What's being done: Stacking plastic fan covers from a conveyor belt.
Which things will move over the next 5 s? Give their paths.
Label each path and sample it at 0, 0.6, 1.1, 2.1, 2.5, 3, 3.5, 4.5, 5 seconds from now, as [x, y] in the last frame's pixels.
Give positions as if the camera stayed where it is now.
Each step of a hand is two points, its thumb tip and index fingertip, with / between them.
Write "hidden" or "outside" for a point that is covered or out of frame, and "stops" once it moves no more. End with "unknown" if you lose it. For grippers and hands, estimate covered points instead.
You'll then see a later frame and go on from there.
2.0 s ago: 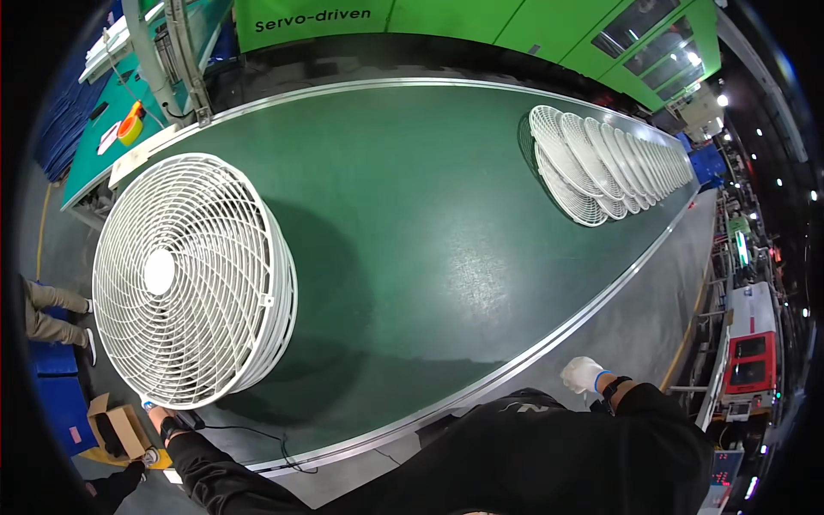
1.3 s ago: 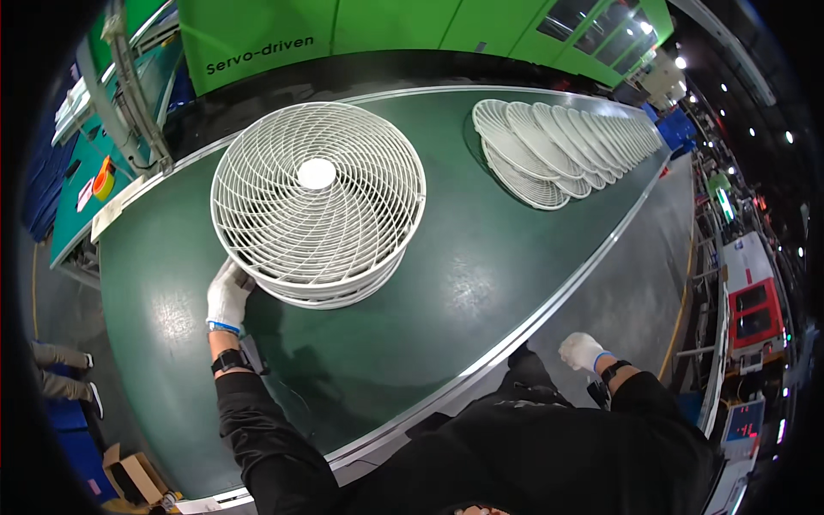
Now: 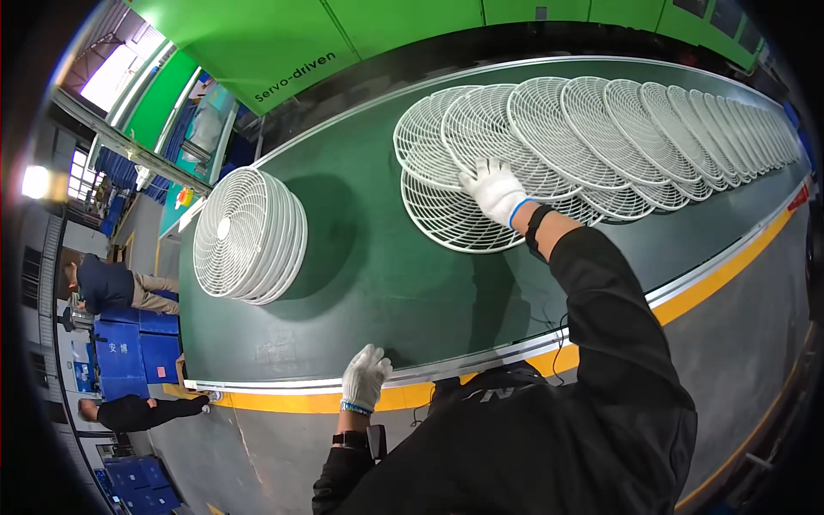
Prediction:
white fan cover with rim clips: [502, 136] [518, 66] [520, 84] [372, 311] [374, 320] [379, 323] [388, 319] [373, 339] [373, 339]
white round fan cover: [431, 136] [596, 130] [534, 151] [531, 280] [610, 194] [560, 286] [521, 254] [418, 246] [379, 299]
left hand: [367, 350]/[373, 347] [362, 347]/[368, 344] [361, 337]/[367, 334] [294, 353]/[302, 342] [319, 354]/[328, 348] [331, 372]/[337, 380] [330, 359]/[330, 372] [329, 339]/[337, 316] [324, 367]/[320, 344]
right hand: [480, 187]/[463, 169] [602, 39]/[596, 25] [624, 56]/[611, 53] [517, 166]/[502, 159] [699, 88]/[670, 39] [628, 154]/[603, 131] [586, 161]/[579, 144] [522, 166]/[511, 171] [473, 310]/[469, 297]

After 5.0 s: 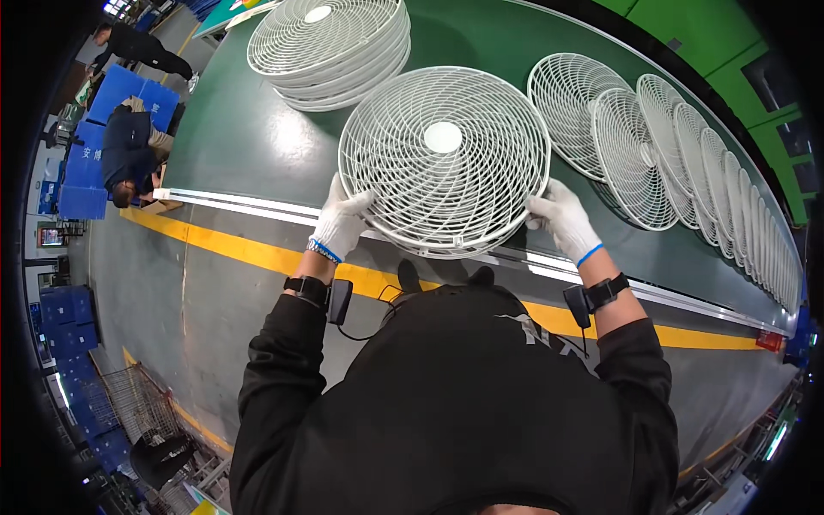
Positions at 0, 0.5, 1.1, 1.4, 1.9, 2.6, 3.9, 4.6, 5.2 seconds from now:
white fan cover with rim clips: [442, 178] [443, 177] [443, 179] [444, 176] [442, 171] [444, 170] [443, 167] [466, 125] [470, 115]
white round fan cover: [443, 149] [443, 164] [443, 166] [444, 165] [442, 158] [444, 158] [442, 157] [467, 116] [476, 89]
left hand: [369, 185]/[369, 165] [365, 190]/[364, 180] [365, 191]/[362, 180] [366, 191]/[362, 180] [368, 188]/[367, 179] [368, 192]/[361, 188] [362, 187]/[354, 179] [357, 133]/[361, 131] [321, 89]/[335, 80]
right hand: [528, 197]/[525, 186] [519, 217]/[524, 200] [517, 218]/[521, 201] [516, 217]/[519, 200] [517, 204]/[520, 188] [528, 179]/[536, 181] [524, 173]/[533, 175] [568, 129]/[581, 114] [588, 124]/[591, 102]

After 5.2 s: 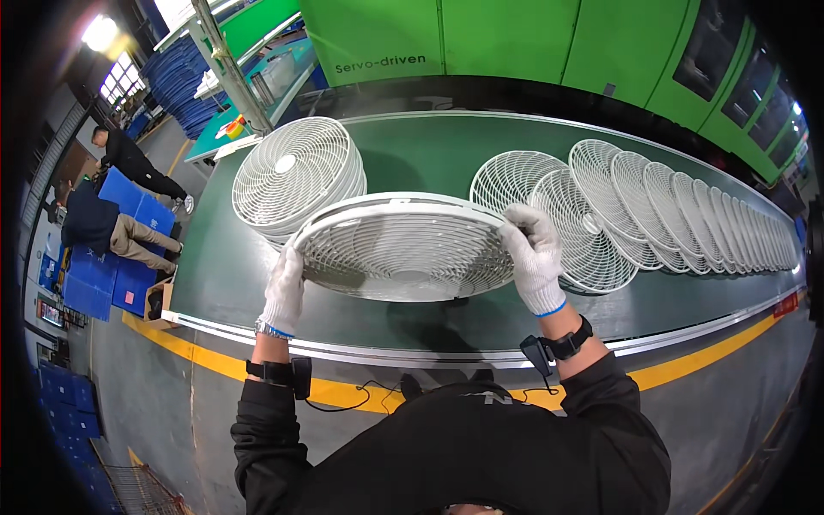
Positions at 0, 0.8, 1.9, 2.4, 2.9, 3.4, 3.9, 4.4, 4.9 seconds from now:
white fan cover with rim clips: [403, 255] [417, 276] [413, 299] [410, 288] stops
white round fan cover: [403, 232] [408, 259] [411, 287] [409, 280] stops
white spiral fan cover: [518, 196] [518, 196] [518, 196] [518, 196] [518, 196] [518, 196] [533, 209] [540, 171] [575, 258]
white spiral fan cover: [586, 229] [586, 229] [586, 229] [586, 229] [586, 229] [586, 229] [593, 214] [659, 198] [582, 260]
left hand: [292, 244]/[304, 232] [347, 271]/[345, 255] [343, 301]/[356, 297] [506, 296]/[517, 263] [645, 327]/[650, 303] [666, 311]/[670, 283] [517, 258]/[515, 258] [512, 216]/[507, 208] [498, 328]/[498, 309]
right hand: [509, 230]/[507, 208] [472, 246]/[473, 220] [483, 294]/[481, 291] [578, 279]/[586, 263] [572, 296]/[574, 263] [526, 279]/[513, 253] [598, 256]/[592, 229] [725, 213]/[725, 187] [660, 240]/[669, 218]

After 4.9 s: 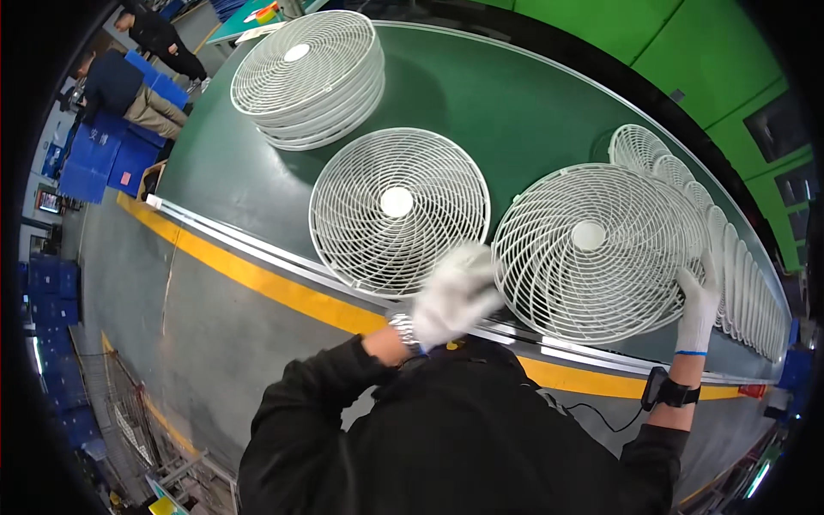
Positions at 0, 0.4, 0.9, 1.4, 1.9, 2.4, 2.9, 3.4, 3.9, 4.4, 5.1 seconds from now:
white fan cover with rim clips: [399, 216] [402, 209] [435, 139] stops
white round fan cover: [398, 206] [401, 198] [438, 130] stops
white spiral fan cover: [592, 245] [600, 260] [595, 258] [557, 219] [497, 234] [504, 247] [543, 218] [543, 226] [593, 261] stops
white spiral fan cover: [600, 251] [604, 261] [604, 248] [672, 275] [685, 296] [695, 299] [685, 286] [673, 252] [625, 246] [605, 220] [560, 228]
left hand: [483, 294]/[490, 272] [351, 248]/[343, 239] [455, 219]/[462, 219] [477, 208]/[477, 183] [465, 174]/[441, 146] [471, 317]/[465, 310] [467, 170]/[452, 148] [505, 277]/[507, 261] [524, 214]/[519, 196] [498, 191]/[492, 170] [472, 233]/[468, 211]
right hand: [687, 270]/[704, 251] [688, 288]/[706, 266] [684, 289]/[705, 264] [713, 304]/[726, 282] [732, 312]/[737, 294] [738, 288]/[738, 275] [755, 297]/[754, 287] [748, 274]/[746, 265] [690, 218]/[683, 210] [674, 215]/[668, 200] [603, 273]/[601, 260]

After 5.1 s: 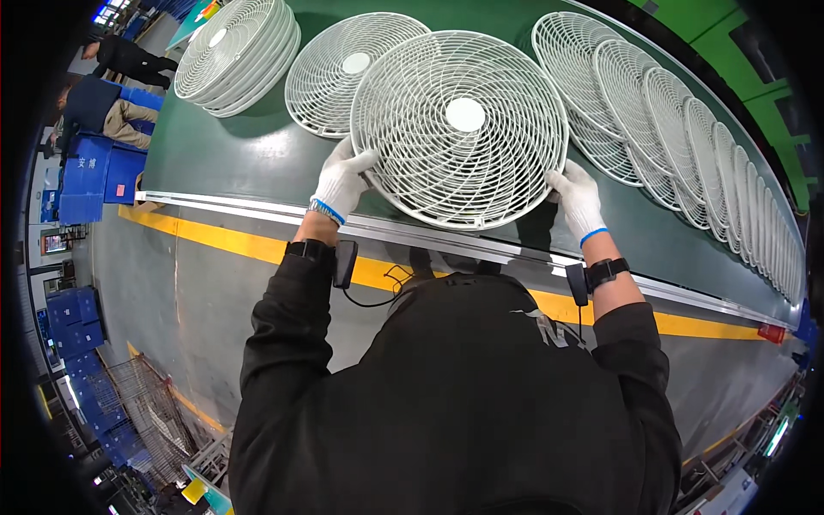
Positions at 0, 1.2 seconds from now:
white spiral fan cover: [457, 148] [473, 145]
right hand: [549, 175]/[547, 163] [550, 195]/[554, 176]

